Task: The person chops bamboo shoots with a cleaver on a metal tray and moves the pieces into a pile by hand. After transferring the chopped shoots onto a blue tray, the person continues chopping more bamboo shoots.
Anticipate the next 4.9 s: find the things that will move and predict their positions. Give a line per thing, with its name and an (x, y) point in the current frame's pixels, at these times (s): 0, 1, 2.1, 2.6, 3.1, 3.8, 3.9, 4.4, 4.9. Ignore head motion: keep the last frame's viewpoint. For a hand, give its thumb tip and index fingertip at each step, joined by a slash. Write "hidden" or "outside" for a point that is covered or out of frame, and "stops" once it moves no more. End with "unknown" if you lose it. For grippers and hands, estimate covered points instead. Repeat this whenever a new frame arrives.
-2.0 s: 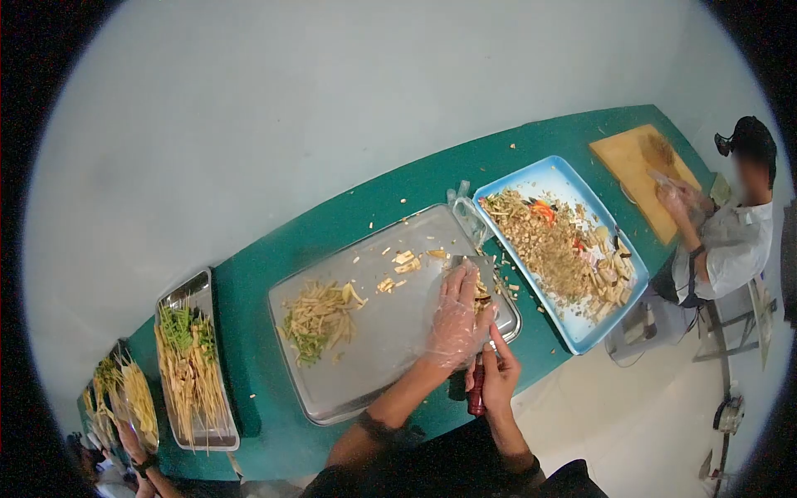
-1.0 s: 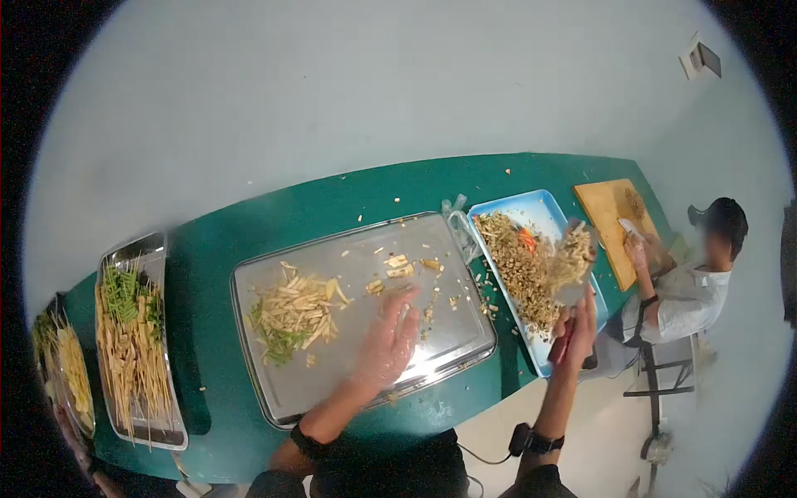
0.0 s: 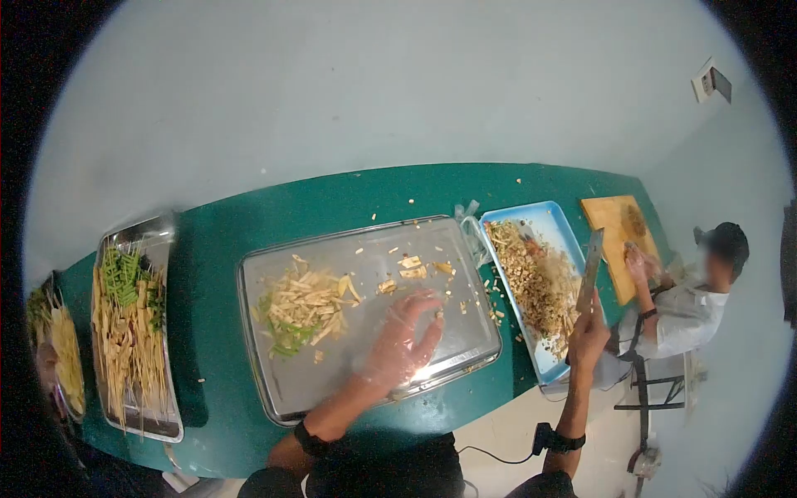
cleaver with red handle: (588, 285) (502, 329) (526, 342) (507, 346) (477, 354) (457, 355) (458, 356) (454, 355) (509, 332)
small batch of bamboo shoot bits: (447, 308) (447, 308) (447, 308) (447, 308) (446, 332) (456, 335) (457, 335) (465, 338) (516, 310)
left hand: (439, 326)/(438, 304) (433, 357)/(421, 314) (453, 342)/(438, 302) (452, 343)/(437, 304) (437, 333)/(430, 297) (473, 333)/(455, 296) (474, 335)/(457, 298) (472, 328)/(471, 295) (386, 275)/(417, 260)
right hand: (586, 308)/(593, 289) (522, 353)/(516, 333) (543, 365)/(541, 346) (531, 367)/(524, 347) (494, 386)/(490, 363) (461, 386)/(462, 360) (461, 387)/(462, 361) (467, 385)/(463, 361) (528, 362)/(523, 343)

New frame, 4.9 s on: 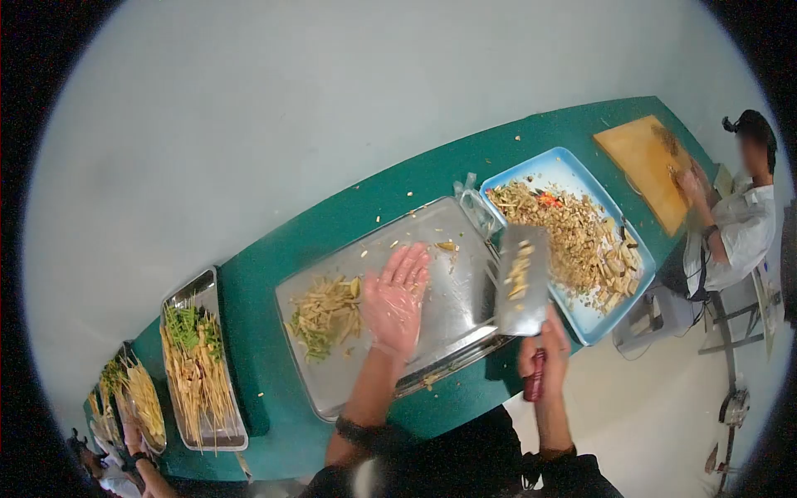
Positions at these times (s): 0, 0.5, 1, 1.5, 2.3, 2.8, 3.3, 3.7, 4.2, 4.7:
cleaver with red handle: (522, 295) (602, 250) (601, 250) (587, 258) (625, 232) (623, 252) (560, 295) (585, 263) (426, 279) (323, 277)
left hand: (370, 268)/(403, 247) (365, 275)/(398, 258) (441, 278)/(451, 267) (579, 251)/(562, 218) (592, 293)/(594, 275) (578, 251)/(584, 259) (505, 234)/(551, 225) (542, 257)/(552, 257) (416, 268)/(423, 273) (284, 265)/(286, 253)
right hand: (546, 324)/(542, 304) (607, 269)/(606, 243) (610, 272)/(614, 257) (595, 292)/(596, 276) (629, 260)/(635, 241) (625, 289)/(631, 270) (586, 332)/(581, 310) (589, 317)/(593, 292) (616, 247)/(619, 237) (625, 254)/(630, 247)

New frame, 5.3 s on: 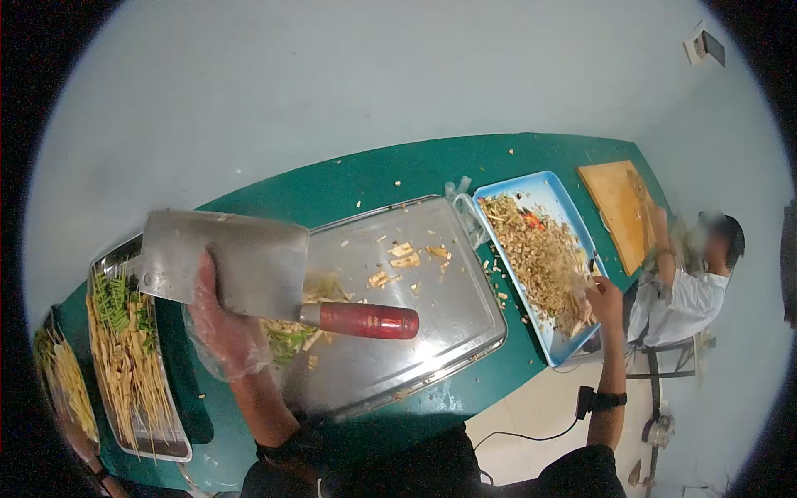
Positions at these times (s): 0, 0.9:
cleaver with red handle: (254, 274) (236, 270)
pale bamboo shoot slices: (582, 286) (433, 260)
left hand: (208, 263)/(202, 241) (223, 273)/(178, 252)
right hand: (585, 292)/(590, 281) (564, 283)/(571, 272)

